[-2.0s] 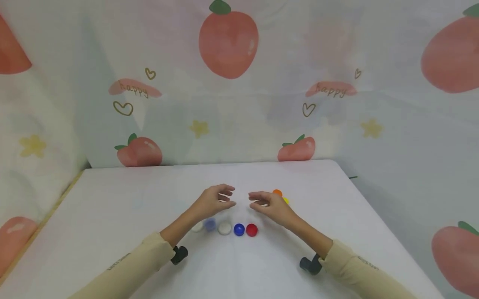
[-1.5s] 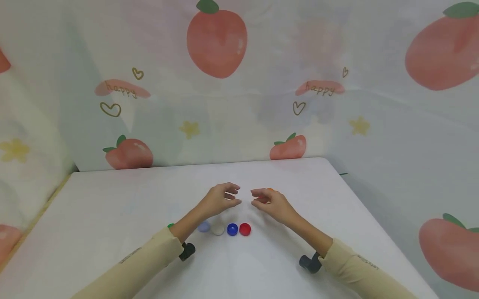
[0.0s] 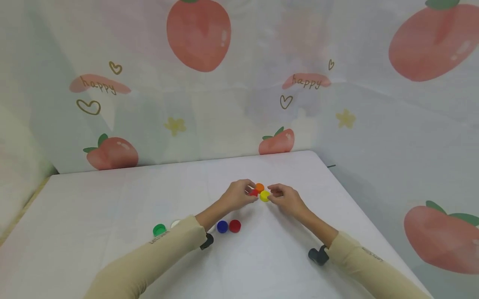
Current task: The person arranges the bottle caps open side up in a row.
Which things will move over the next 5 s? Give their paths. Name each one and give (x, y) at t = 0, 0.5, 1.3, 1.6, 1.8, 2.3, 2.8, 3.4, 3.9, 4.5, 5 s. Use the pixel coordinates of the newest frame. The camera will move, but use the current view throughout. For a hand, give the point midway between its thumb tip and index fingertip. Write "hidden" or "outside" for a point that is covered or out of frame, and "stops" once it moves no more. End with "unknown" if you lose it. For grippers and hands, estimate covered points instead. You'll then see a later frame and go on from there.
yellow bottle cap: (265, 196) (265, 195) (258, 203) (257, 203) (257, 203) (252, 200) (250, 198) (247, 201) (248, 211) (250, 222) (249, 224)
left hand: (265, 193) (268, 198) (265, 205) (265, 204) (264, 203) (261, 199) (258, 197) (256, 200) (256, 209) (259, 221) (258, 219)
right hand: (277, 193) (275, 195) (269, 205) (268, 205) (267, 204) (264, 200) (261, 197) (256, 200) (257, 211) (259, 223) (258, 224)

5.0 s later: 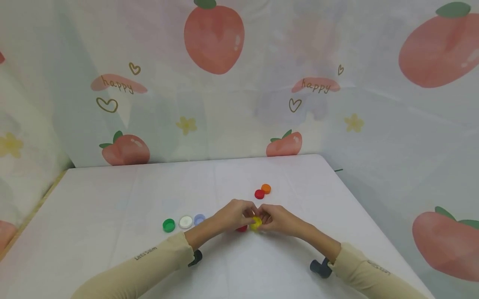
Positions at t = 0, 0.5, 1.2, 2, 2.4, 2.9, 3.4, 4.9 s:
left hand: (265, 219) (264, 219) (262, 208) (266, 197) (268, 192) (265, 193) (263, 195) (268, 197)
right hand: (265, 223) (265, 226) (265, 218) (272, 198) stops

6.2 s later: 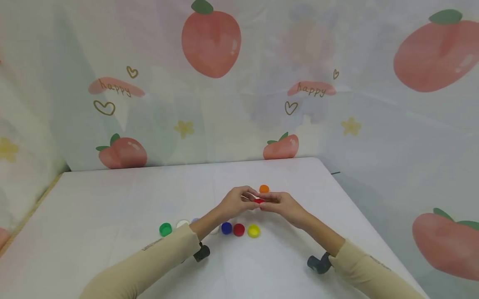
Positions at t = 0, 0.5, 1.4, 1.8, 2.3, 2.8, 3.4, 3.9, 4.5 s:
red bottle cap: (259, 202) (261, 213) (268, 227) (267, 230) stops
left hand: (268, 200) (269, 210) (273, 221) (273, 222) (272, 219) (268, 206) (265, 194) (268, 189) (270, 190)
right hand: (267, 200) (267, 213) (275, 227) (274, 230) (274, 229) (280, 207) (277, 193) stops

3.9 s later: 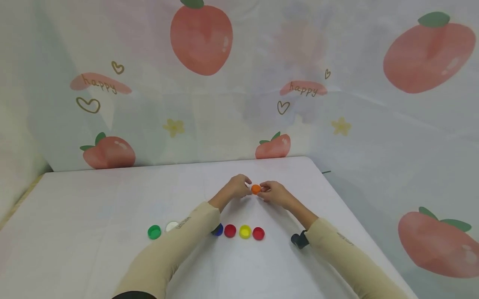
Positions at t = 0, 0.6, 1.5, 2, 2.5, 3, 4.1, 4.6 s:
orange bottle cap: (255, 189) (257, 189) (256, 187) (257, 190) (260, 197) (263, 203) (272, 230) (273, 237)
left hand: (260, 189) (262, 190) (263, 187) (267, 187) (267, 193) (269, 202) (277, 226) (275, 224)
right hand: (267, 190) (266, 191) (266, 188) (267, 189) (268, 195) (270, 201) (281, 229) (281, 236)

